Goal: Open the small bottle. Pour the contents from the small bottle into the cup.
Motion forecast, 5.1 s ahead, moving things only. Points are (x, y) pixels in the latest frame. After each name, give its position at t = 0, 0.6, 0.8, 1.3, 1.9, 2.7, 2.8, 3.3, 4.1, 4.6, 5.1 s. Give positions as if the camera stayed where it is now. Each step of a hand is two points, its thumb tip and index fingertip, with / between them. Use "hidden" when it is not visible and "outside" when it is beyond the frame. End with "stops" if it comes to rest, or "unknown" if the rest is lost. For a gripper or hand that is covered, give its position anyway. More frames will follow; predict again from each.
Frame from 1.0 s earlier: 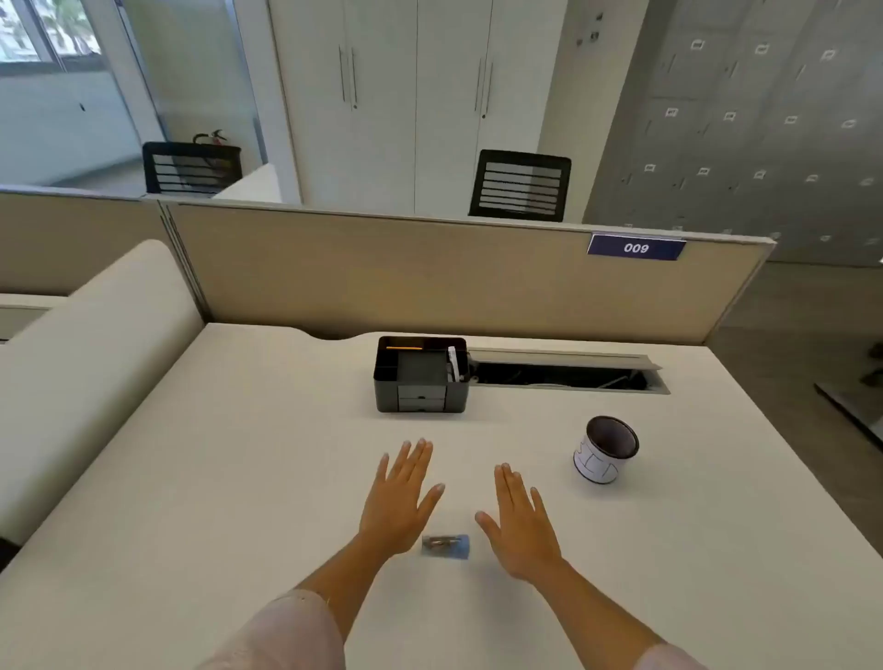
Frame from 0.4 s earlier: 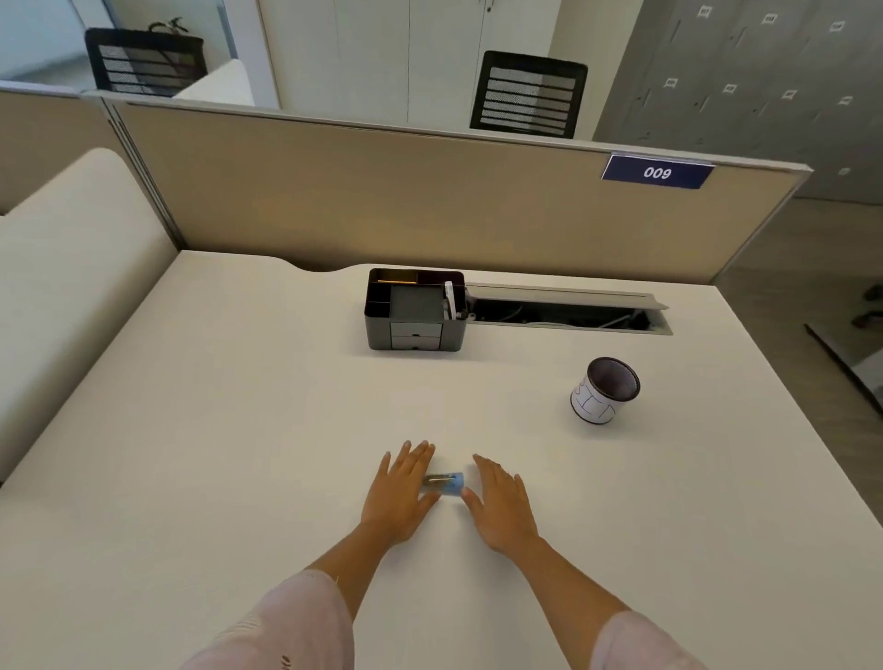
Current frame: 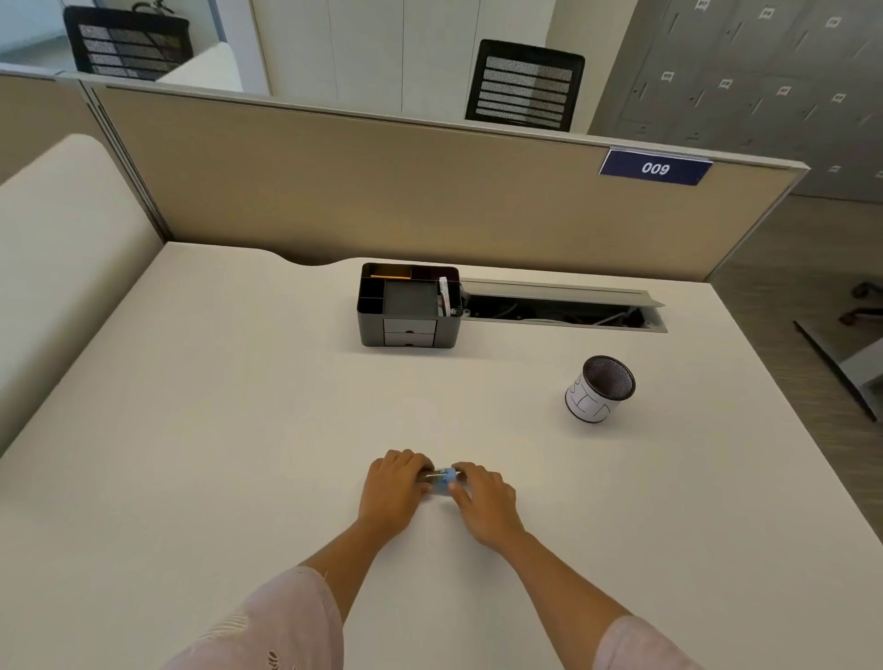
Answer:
small clear bottle: (436, 479) (448, 447) (450, 447) (444, 460) (413, 450) (419, 447) (428, 439) (532, 378) (641, 386) (641, 385) (644, 376)
small blue bottle cap: (453, 479) (458, 444) (459, 443) (460, 452) (462, 462) (443, 497) stops
left hand: (426, 476)/(428, 465) (437, 428)/(445, 457) (438, 418)/(449, 460) (444, 449)/(437, 467) (399, 438)/(410, 473) (404, 434)/(420, 470) (413, 427)/(432, 462) (501, 369)/(520, 389) (586, 411)/(594, 376) (583, 418)/(593, 380) (585, 416)/(594, 372)
right hand: (453, 478)/(452, 467) (464, 424)/(462, 457) (467, 421)/(475, 458) (462, 423)/(480, 456) (447, 464)/(460, 470) (443, 460)/(449, 458) (450, 444)/(449, 441) (521, 388)/(520, 378) (645, 398)/(647, 389) (645, 394)/(638, 378) (654, 387)/(647, 370)

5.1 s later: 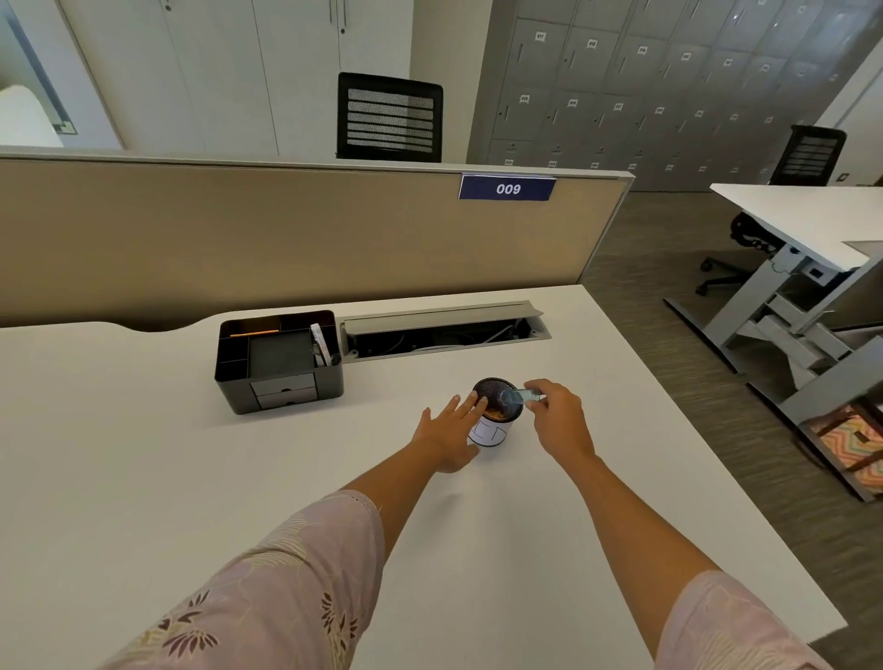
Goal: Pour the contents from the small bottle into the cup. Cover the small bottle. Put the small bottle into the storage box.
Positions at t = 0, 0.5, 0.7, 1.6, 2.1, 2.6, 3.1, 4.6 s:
small clear bottle: (521, 397) (426, 448) (397, 491) (341, 518) (341, 500) (338, 491) (332, 485) (278, 364)
small blue bottle cap: (346, 571) (346, 571) (346, 571) (304, 512) (313, 501) (315, 495) (309, 488) (261, 366)
left hand: (479, 445)/(481, 397) (390, 486)/(382, 451) (377, 580)/(354, 514) (315, 515)/(312, 512) (301, 494)/(313, 502) (306, 487)/(313, 494) (304, 483)/(309, 479) (264, 491)/(246, 450)
right hand: (536, 403)/(528, 387) (448, 455)/(441, 448) (418, 498)/(411, 490) (368, 522)/(360, 513) (364, 507)/(352, 493) (365, 492)/(349, 478) (353, 490)/(341, 476) (311, 371)/(289, 344)

